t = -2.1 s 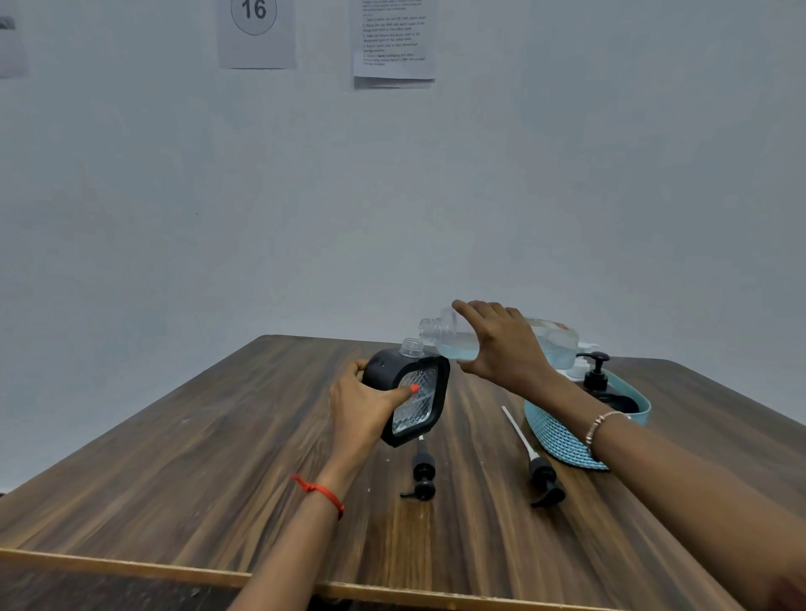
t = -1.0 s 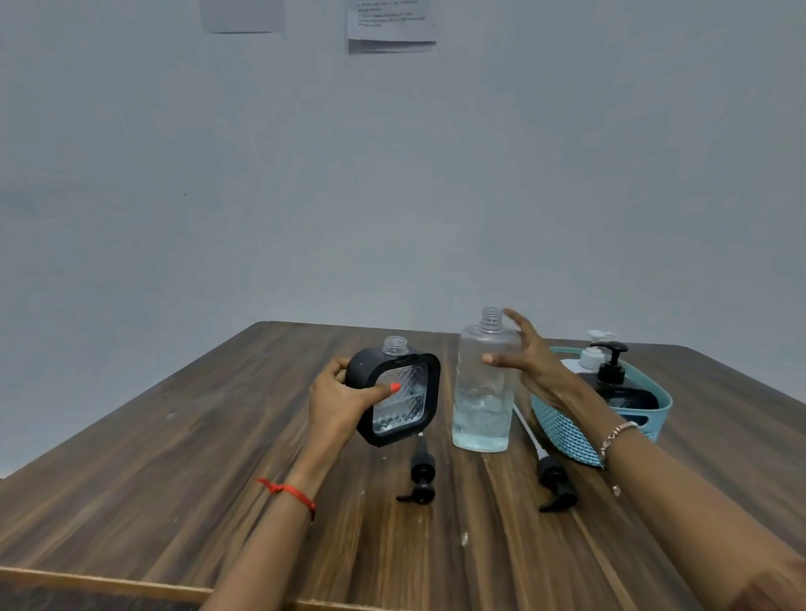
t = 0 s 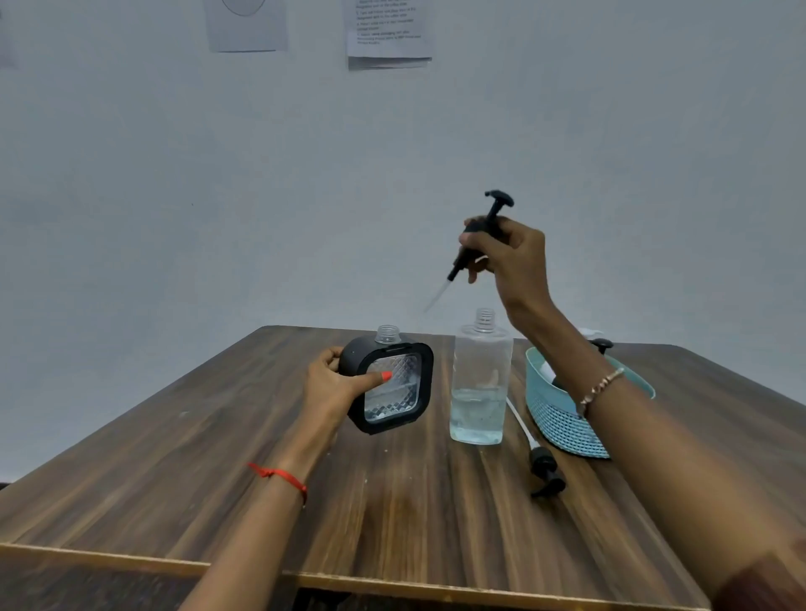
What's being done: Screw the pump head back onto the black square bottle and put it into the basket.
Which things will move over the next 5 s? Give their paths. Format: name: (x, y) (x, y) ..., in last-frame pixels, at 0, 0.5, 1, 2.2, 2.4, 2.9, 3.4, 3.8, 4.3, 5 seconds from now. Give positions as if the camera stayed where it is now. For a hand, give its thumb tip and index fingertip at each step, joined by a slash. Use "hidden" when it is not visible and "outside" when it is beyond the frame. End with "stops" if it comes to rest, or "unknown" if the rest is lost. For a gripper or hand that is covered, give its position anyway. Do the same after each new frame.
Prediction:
black square bottle: (388, 383) (414, 385) (419, 377) (430, 386) (433, 389) (452, 397) (519, 345) (580, 284) (579, 301) (565, 346)
black pump head with short tube: (481, 232) (425, 279) (420, 307) (433, 319) (435, 317) (448, 319) (523, 275) (588, 229) (582, 260) (575, 320)
left hand: (390, 377)/(362, 356) (412, 379)/(388, 353) (416, 370)/(391, 345) (425, 379)/(404, 354) (431, 380)/(407, 358) (445, 386)/(424, 365) (514, 336)/(492, 309) (578, 277)/(552, 250) (572, 295)/(563, 275) (560, 352)/(561, 348)
right hand: (464, 239)/(461, 235) (408, 295)/(412, 289) (437, 314)/(427, 302) (427, 337)/(422, 322) (415, 340)/(438, 334) (420, 333)/(448, 350) (535, 311)/(524, 293) (601, 264)/(596, 240) (592, 288)/(589, 272) (590, 352)/(579, 339)

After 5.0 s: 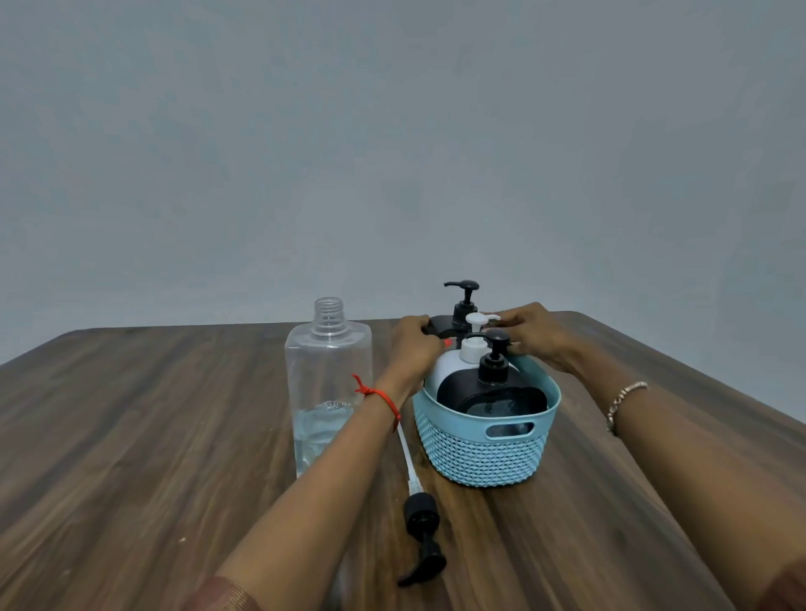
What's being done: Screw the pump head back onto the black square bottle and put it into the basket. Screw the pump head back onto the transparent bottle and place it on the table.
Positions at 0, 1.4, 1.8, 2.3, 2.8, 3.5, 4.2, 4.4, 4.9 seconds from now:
black square bottle: (453, 338) (435, 358) stops
tall transparent bottle: (330, 393) (330, 393) (330, 393) (335, 407) (334, 408) (338, 407) stops
black pump head with short tube: (466, 301) (460, 324) stops
black pump head with long tube: (422, 520) (411, 522) (427, 245) outside (383, 42) (323, 276) (321, 294) stops
left hand: (449, 344)/(451, 338) (323, 317)/(292, 272) (294, 367)/(254, 323) (325, 368)/(296, 328) (322, 363)/(302, 324) (331, 358)/(299, 318) (348, 371)/(322, 332) (352, 368)/(328, 333) (356, 370)/(324, 332)
right hand: (486, 340)/(472, 325) (403, 515)/(387, 505) (400, 268)/(402, 239) (394, 32)/outside (360, 82)/(372, 53) (310, 295)/(321, 274) (371, 279)/(359, 284) (324, 315)/(312, 294) (294, 306)/(326, 319)

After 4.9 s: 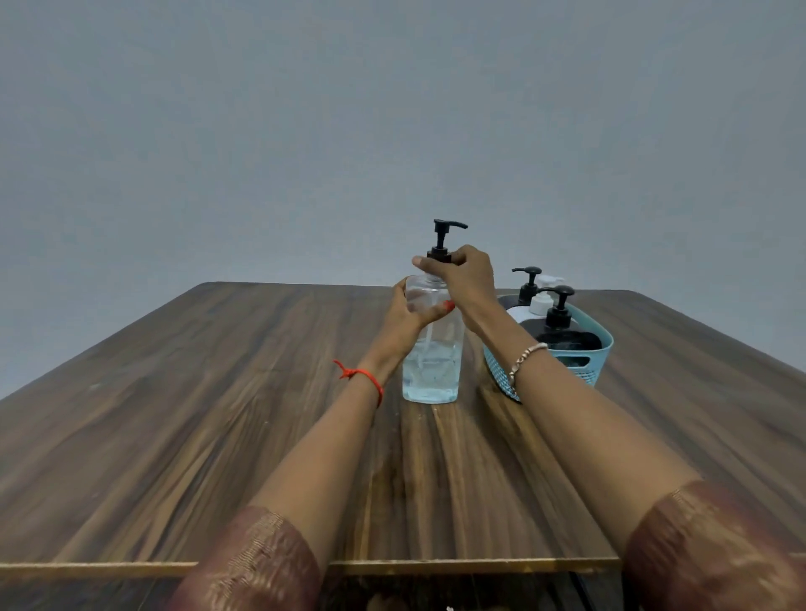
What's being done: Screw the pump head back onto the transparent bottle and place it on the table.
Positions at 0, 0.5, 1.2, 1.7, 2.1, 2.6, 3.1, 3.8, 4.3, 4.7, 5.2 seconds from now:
tall transparent bottle: (433, 338) (431, 339) (432, 338) (433, 341) (431, 340) (433, 338) (435, 344) (573, 157) (577, 247) (562, 272) (564, 271)
black pump head with long tube: (440, 248) (437, 249) (441, 248) (442, 249) (441, 249) (440, 252) (445, 256) (608, 24) (592, 191) (570, 225) (574, 222)
left hand: (456, 307)/(427, 282) (452, 308)/(430, 282) (449, 308)/(432, 285) (445, 312)/(425, 283) (452, 308)/(428, 282) (459, 307)/(425, 282) (420, 342)/(416, 316) (557, 154)/(548, 160) (564, 233)/(555, 238) (551, 256)/(543, 263) (529, 250)/(524, 255)
right hand: (416, 257)/(438, 268) (413, 252)/(434, 260) (420, 257)/(424, 259) (414, 249)/(431, 259) (420, 250)/(438, 259) (426, 272)/(428, 269) (442, 344)/(463, 306) (593, 163)/(605, 108) (591, 250)/(599, 227) (575, 272)/(581, 253) (560, 270)/(573, 272)

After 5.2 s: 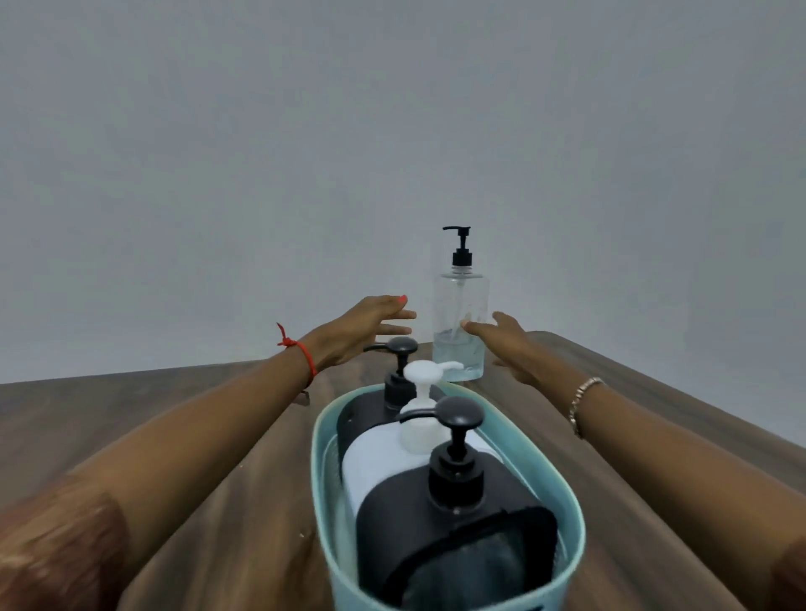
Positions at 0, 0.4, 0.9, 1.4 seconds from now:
black square bottle: (371, 415) (371, 415) (348, 424) outside
black pump head with short tube: (401, 369) (401, 369) (382, 377) outside
light blue woven basket: (447, 542) (447, 542) (425, 560) outside
left hand: (407, 297)/(406, 303) (348, 369)/(327, 361) (332, 521)/(368, 479) outside
right hand: (458, 322)/(476, 321) (489, 383)/(469, 394) (514, 486)/(486, 512) (217, 606)/outside

